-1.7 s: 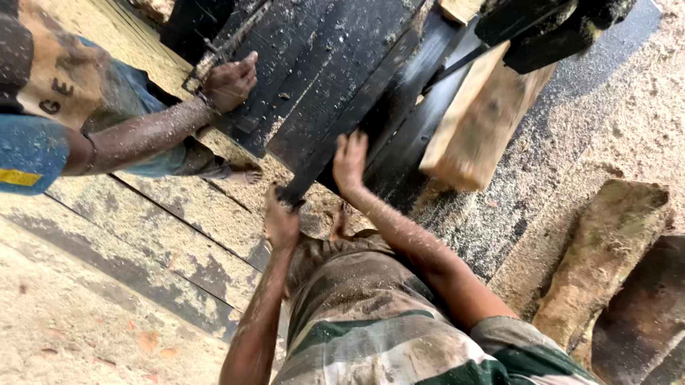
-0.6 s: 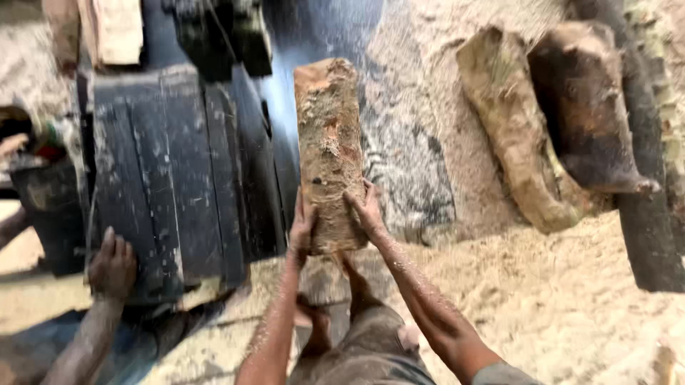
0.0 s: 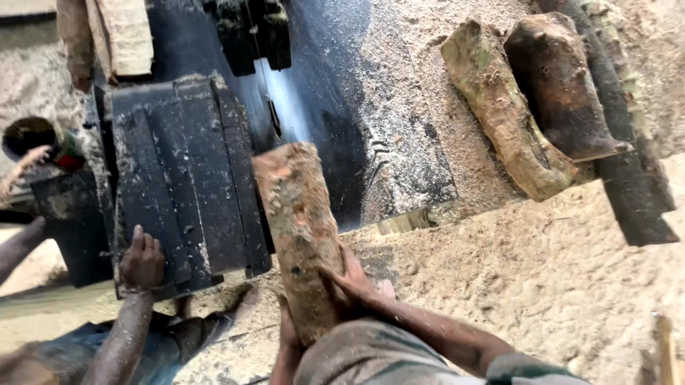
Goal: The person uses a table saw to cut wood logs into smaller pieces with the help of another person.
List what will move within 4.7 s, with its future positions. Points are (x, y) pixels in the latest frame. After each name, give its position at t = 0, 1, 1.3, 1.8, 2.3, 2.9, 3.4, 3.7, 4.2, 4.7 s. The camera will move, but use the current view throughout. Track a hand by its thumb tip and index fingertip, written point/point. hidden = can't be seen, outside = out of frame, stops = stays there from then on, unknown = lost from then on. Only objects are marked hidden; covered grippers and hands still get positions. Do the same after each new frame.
short sawn log block with brown bark: (303, 235) (298, 177) (284, 166) (287, 161) (286, 155) (284, 143) (282, 137) (282, 132) (284, 121) (285, 107)
left hand: (277, 295)/(306, 286) (300, 239)/(270, 222) (285, 230)/(265, 218) (261, 221)/(263, 213) (255, 214)/(257, 204) (251, 187)/(252, 180) (246, 166)/(247, 162) (243, 149)/(244, 146) (237, 117)/(237, 114) (227, 87)/(225, 83)
right hand: (323, 270)/(340, 243) (311, 204)/(320, 188) (310, 195)/(319, 176) (323, 209)/(330, 197) (322, 195)/(327, 186) (324, 173)/(324, 164) (318, 154)/(318, 145) (316, 140)/(314, 133) (308, 111)/(308, 101) (305, 82)/(308, 83)

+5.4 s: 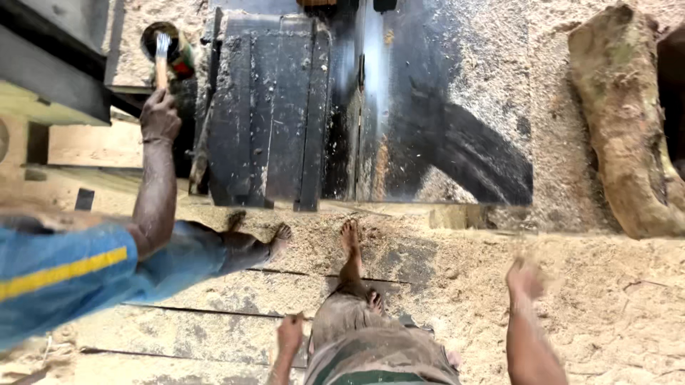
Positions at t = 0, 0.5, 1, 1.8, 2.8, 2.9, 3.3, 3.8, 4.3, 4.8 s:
short sawn log block with brown bark: hidden hidden hidden (456, 175) (394, 221) (386, 222) (364, 203) (351, 166) (346, 139) (351, 113)
left hand: (304, 307)/(299, 313) (317, 313)/(307, 314) (314, 316)/(306, 315) (347, 299)/(342, 292) (383, 294)/(370, 291) (372, 297)/(362, 297) (345, 285)/(349, 293) (353, 235)/(350, 258) (351, 208)/(346, 227) (357, 163)/(350, 175)
right hand: (511, 245)/(544, 253) (445, 326)/(439, 335) (459, 297)/(451, 303) (446, 224)/(484, 203) (393, 265)/(421, 237) (385, 270)/(420, 242) (363, 241)/(391, 216) (352, 187)/(378, 167) (366, 230)/(373, 191) (379, 182)/(382, 152)

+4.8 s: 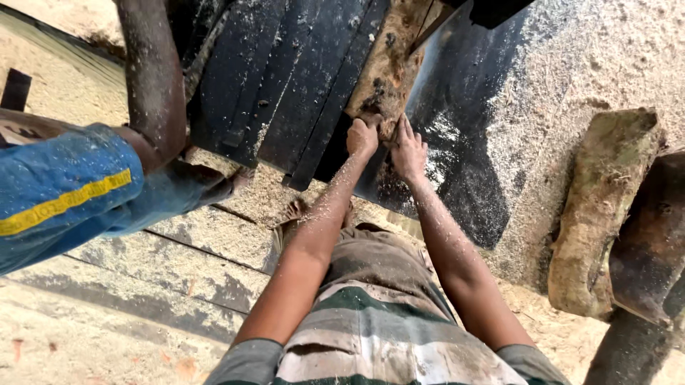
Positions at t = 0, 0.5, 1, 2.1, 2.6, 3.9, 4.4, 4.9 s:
short sawn log block with brown bark: (394, 59) (397, 29) hidden hidden hidden hidden hidden hidden
curved greenish-tan log: (597, 209) (597, 209) (597, 209) (605, 224) (537, 191) (501, 187) (451, 200) (423, 187)
left hand: (377, 113)/(362, 123) (281, 232)/(279, 236) (280, 304)/(276, 315) (311, 287)/(298, 286) (456, 251)/(438, 250) (468, 252)/(451, 237) (399, 285)/(383, 263) (390, 281)/(370, 259)
right hand: (390, 142)/(406, 113) (400, 96)/(414, 76) (423, 199)/(461, 192) (592, 217)/(603, 227) (537, 234)/(558, 219) (480, 230)/(484, 215) (415, 266)/(421, 254) (402, 261)/(427, 242)

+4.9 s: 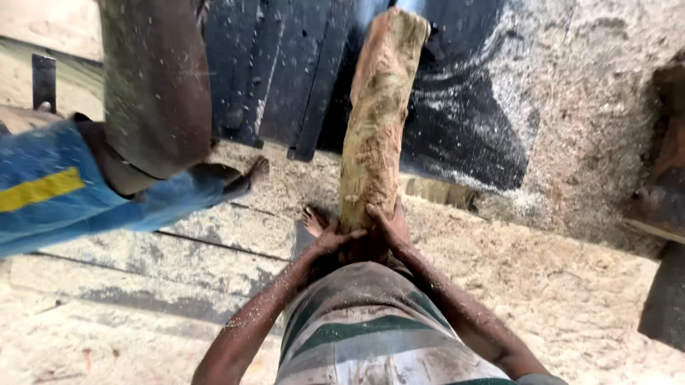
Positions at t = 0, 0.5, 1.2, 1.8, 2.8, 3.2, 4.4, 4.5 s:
curved greenish-tan log: (378, 128) (383, 132) (374, 105) (381, 57) (387, 34) (389, 26) outside outside
left hand: (365, 232)/(348, 217) (363, 248)/(350, 221) (358, 213)/(339, 198) (372, 163)/(342, 158) (385, 102)/(359, 115) (386, 87)/(364, 103) (333, 202)/(327, 203) (343, 212)/(334, 212)
right hand: (371, 208)/(401, 191) (371, 217)/(406, 203) (357, 198)/(375, 183) (367, 137)/(379, 132) (399, 79)/(403, 84) (403, 63)/(405, 67) (479, 86)/(515, 73) (520, 116)/(555, 124)

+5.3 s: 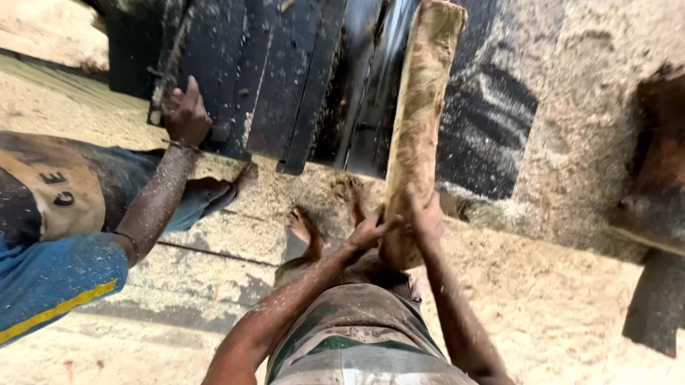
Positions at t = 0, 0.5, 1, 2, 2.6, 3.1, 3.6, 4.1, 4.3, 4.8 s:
curved greenish-tan log: (420, 128) (372, 156) (381, 117) (394, 38) (384, 29) (399, 19) outside hidden hidden hidden
left hand: (402, 225)/(388, 205) (331, 226)/(332, 216) (358, 193)/(328, 174) (381, 95)/(341, 87) (366, 74)/(340, 66) (385, 32)/(358, 33) (334, 156)/(334, 160) (314, 210)/(310, 212) (321, 228)/(315, 225) (336, 210)/(327, 206)
right hand: (409, 188)/(433, 190) (353, 229)/(393, 202) (362, 185)/(402, 162) (394, 82)/(421, 78) (385, 63)/(405, 62) (415, 5)/(438, 7) outside (341, 48)/(357, 16) (342, 96)/(348, 63) (425, 129)/(427, 115)

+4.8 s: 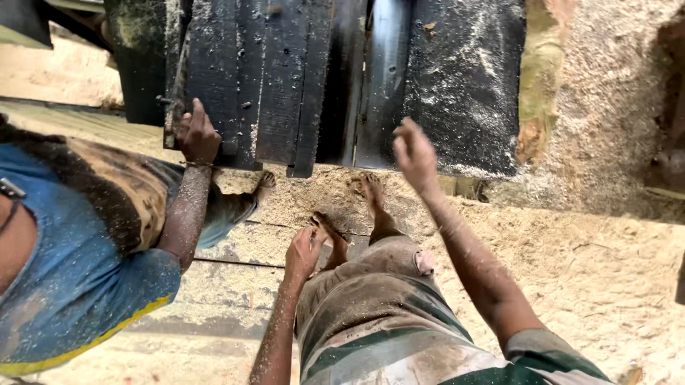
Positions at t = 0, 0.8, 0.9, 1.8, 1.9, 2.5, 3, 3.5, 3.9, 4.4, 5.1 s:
curved greenish-tan log: hidden (410, 139) (391, 144) (332, 82) (330, 58) (335, 72) (342, 61) (332, 51) (329, 29) outside outside
left hand: (324, 235)/(316, 230) (362, 239)/(355, 227) (359, 247)/(353, 233) (316, 188)/(290, 169) (325, 159)/(292, 125) (328, 157)/(305, 126) (302, 169)/(305, 143) (294, 131)/(298, 99) (293, 99)/(295, 60) (290, 43)/(291, 11) (296, 117)/(290, 103)
right hand: (399, 141)/(398, 127) (383, 155)/(441, 122) (362, 174)/(421, 145) (308, 110)/(366, 90) (308, 89)/(365, 75) (338, 88)/(373, 72) (340, 131)/(357, 119) (340, 98)/(343, 83) (420, 115)/(406, 118) (468, 106)/(458, 109) (480, 98)/(524, 85)

